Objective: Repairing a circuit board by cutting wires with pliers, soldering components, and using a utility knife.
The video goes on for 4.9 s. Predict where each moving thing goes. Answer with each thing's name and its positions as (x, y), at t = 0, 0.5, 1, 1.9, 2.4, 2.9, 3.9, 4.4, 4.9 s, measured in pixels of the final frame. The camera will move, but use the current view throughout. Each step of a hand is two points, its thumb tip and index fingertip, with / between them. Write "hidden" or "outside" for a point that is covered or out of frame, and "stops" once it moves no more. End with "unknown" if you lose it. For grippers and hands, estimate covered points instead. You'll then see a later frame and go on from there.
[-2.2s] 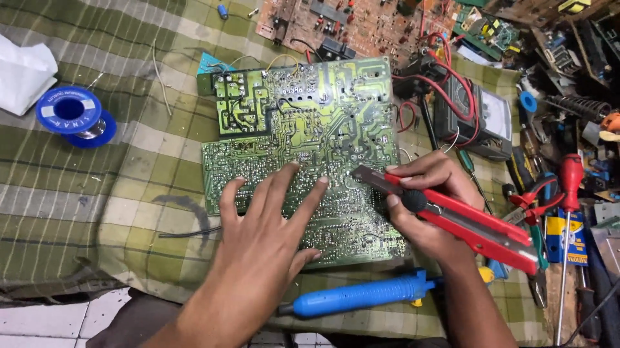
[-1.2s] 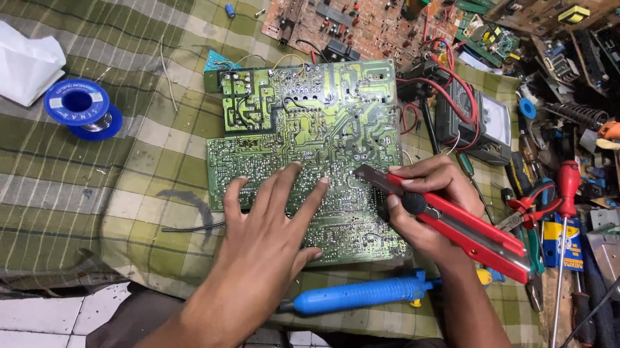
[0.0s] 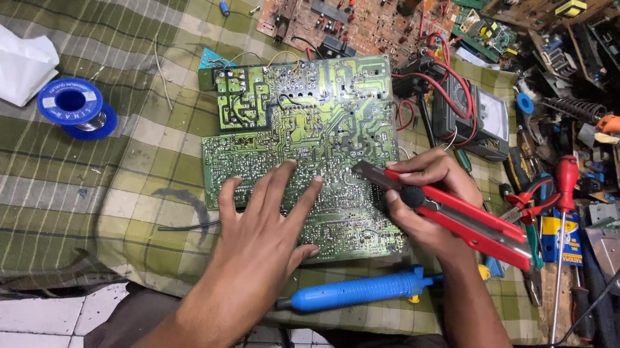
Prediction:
red utility knife: (448, 215) (446, 209) (448, 212) (453, 215) (451, 221) (454, 227) (459, 226) (460, 227) (457, 222)
left hand: (314, 250)/(316, 178) (313, 248)/(315, 180) (306, 255)/(310, 176) (306, 255)/(308, 178) (314, 263)/(314, 184) stops
right hand: (388, 189)/(409, 186) (389, 186)/(407, 182) (389, 187)/(410, 186) (395, 190)/(412, 186) (393, 193)/(413, 192) (394, 202)/(414, 199) (398, 201)/(419, 200) (402, 198)/(424, 201) (397, 197)/(418, 194)

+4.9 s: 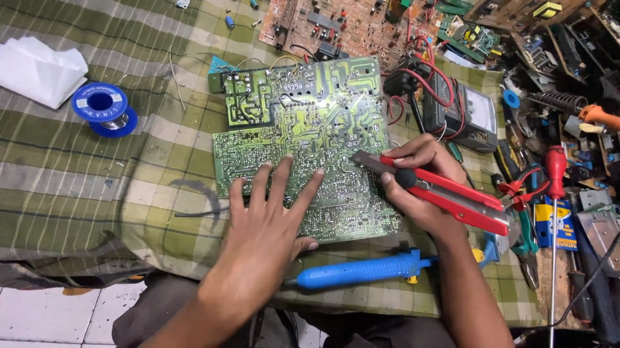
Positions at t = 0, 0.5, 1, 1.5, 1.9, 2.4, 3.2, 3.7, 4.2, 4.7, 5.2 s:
red utility knife: (436, 192) (443, 180) (433, 183) (433, 181) (429, 183) (427, 184) (427, 182) (422, 187) (418, 188) (424, 186) (445, 178)
right hand: (383, 174)/(401, 171) (392, 161)/(409, 159) (385, 164)/(402, 161) (384, 162)/(400, 158) (380, 162)/(397, 159) (379, 162)/(396, 159) (379, 161)/(395, 157) (372, 166)/(389, 160) (371, 164)/(387, 160) (377, 162)/(393, 159) (395, 160)/(412, 156)

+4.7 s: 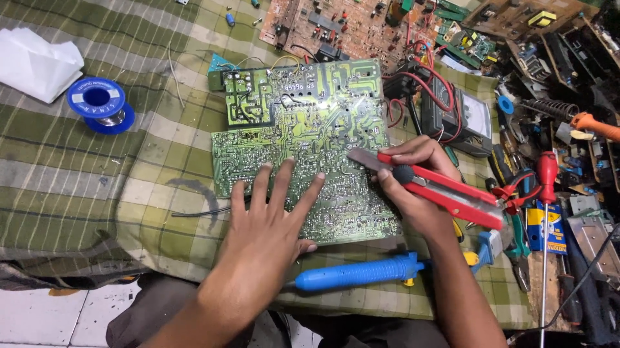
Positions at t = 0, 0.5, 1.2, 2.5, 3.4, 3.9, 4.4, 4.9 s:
red utility knife: (430, 188) (451, 180) (447, 179) (428, 187) (423, 192) (425, 191) (436, 191) (438, 190)
right hand: (384, 163)/(400, 161) (401, 162)/(417, 158) (398, 159)/(415, 158) (381, 163)/(398, 158) (374, 170)/(392, 163) (377, 168)/(393, 164) (386, 169)/(401, 165) (388, 173)/(402, 170)

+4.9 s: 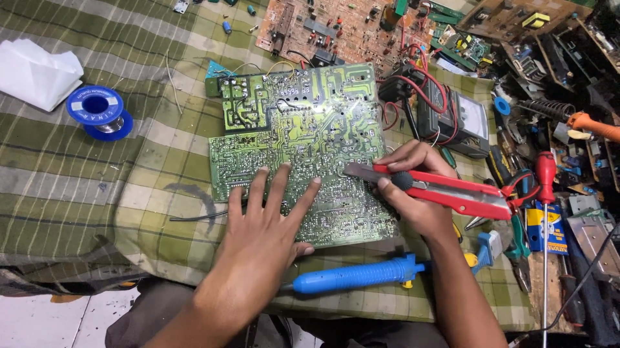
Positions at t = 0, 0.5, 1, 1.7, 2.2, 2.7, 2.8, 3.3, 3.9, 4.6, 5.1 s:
red utility knife: (433, 189) (433, 189) (444, 187) (448, 185) (446, 187) (446, 191) (447, 188) (448, 190) (443, 191) (433, 196) (432, 197)
right hand: (383, 174)/(397, 171) (382, 173)/(396, 169) (391, 171)/(407, 169) (394, 180)/(406, 175) (392, 179)/(406, 176) (392, 183)/(406, 180) (393, 183)/(407, 178) (392, 186)/(406, 183) (388, 186)/(402, 183) (378, 186)/(392, 184) (379, 182)/(394, 182)

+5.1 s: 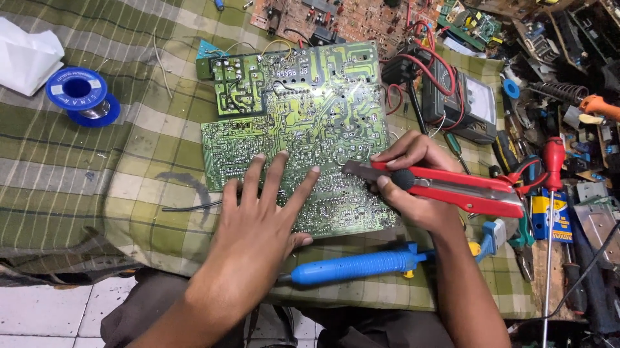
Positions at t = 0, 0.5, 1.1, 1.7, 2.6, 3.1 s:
red utility knife: (438, 188) (439, 190) (434, 193) (449, 202) (479, 205) outside
right hand: (382, 172)/(397, 171) (378, 179)/(393, 174) (375, 179)/(391, 175) (392, 187)/(405, 186) (449, 209)/(469, 204) outside/(615, 219)

